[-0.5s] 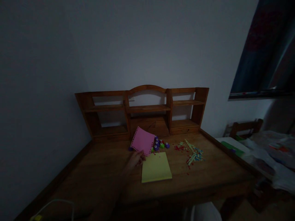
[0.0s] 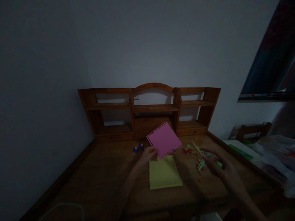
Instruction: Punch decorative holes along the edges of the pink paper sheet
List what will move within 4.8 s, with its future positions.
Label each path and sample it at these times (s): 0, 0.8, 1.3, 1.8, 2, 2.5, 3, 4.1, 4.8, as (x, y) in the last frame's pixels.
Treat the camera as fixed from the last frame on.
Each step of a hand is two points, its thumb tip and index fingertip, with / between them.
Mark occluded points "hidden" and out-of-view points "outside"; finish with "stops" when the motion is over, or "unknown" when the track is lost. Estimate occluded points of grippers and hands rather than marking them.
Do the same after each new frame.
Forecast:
pink paper sheet: (165, 139) (161, 134) (159, 136) (159, 138) (159, 139) (158, 139) (159, 139) (155, 137) (149, 135)
left hand: (160, 150)/(159, 154) (160, 144)/(163, 151) (158, 145)/(160, 151) (160, 147)/(162, 153) (161, 148)/(162, 153) (160, 147)/(161, 153) (160, 147)/(160, 153) (158, 146)/(156, 153) (154, 143)/(154, 148)
right hand: (201, 157)/(200, 152) (171, 139)/(170, 143) (170, 141)/(168, 145) (170, 143)/(168, 146) (170, 143)/(168, 146) (168, 144)/(167, 148) (167, 144)/(166, 147) (172, 143)/(170, 147) (168, 144)/(168, 140)

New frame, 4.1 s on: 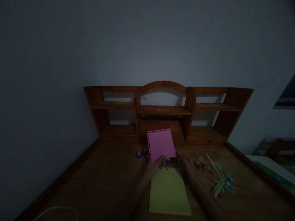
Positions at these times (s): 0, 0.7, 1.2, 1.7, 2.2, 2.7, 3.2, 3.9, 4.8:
pink paper sheet: (161, 144) (155, 141) (156, 140) (153, 141) (154, 142) (155, 140) (154, 140) stops
green craft punch: (177, 157) (178, 157) (174, 159) (175, 157) (174, 158) (175, 154) (174, 155) (172, 160) (174, 160)
left hand: (164, 156)/(161, 163) (159, 151)/(159, 157) (157, 149)/(159, 159) (149, 147)/(160, 157) (155, 149)/(159, 158) (160, 153)/(162, 155) (161, 153)/(161, 155) (160, 153)/(161, 155) (157, 149)/(158, 154)
right hand: (181, 155)/(178, 159) (176, 156)/(176, 150) (171, 160)/(171, 152) (173, 158)/(172, 153) (172, 159)/(172, 154) (174, 158)/(175, 150) (174, 158)/(174, 152) (174, 162)/(171, 158) (175, 162)/(172, 158)

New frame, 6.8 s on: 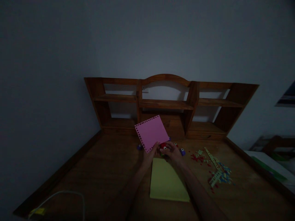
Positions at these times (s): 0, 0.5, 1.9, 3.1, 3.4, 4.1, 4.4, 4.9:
right hand: (162, 150)/(164, 144) (162, 150)/(164, 145) (162, 151)/(164, 145) (165, 146)/(163, 146) (165, 147)/(164, 148) (165, 146)/(165, 151) (166, 146)/(165, 151) (166, 145)/(166, 153)

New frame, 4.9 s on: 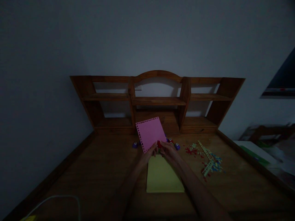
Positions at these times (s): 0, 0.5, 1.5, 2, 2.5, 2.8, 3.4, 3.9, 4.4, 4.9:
left hand: (157, 143)/(157, 151) (158, 144)/(158, 152) (155, 142)/(155, 149) (157, 143)/(155, 151) (157, 144)/(156, 148) (157, 144)/(156, 149) (157, 145)/(155, 152) (158, 144)/(156, 151) (155, 142)/(155, 148) (156, 142)/(155, 140)

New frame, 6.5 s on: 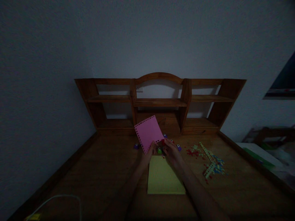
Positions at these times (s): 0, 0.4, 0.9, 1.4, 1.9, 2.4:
pink paper sheet: (149, 133) (148, 133) (148, 133) (151, 134) (152, 135) (153, 138)
red craft punch: (163, 142) (165, 141) (167, 144) stops
left hand: (155, 142)/(155, 145) (154, 142)/(154, 146) (156, 142)/(157, 145) (158, 143)/(159, 148) (158, 142)/(160, 147) (158, 144)/(161, 148)
right hand: (165, 142)/(165, 140) (167, 139)/(167, 139) (167, 142)/(166, 142) (162, 142)/(162, 144) stops

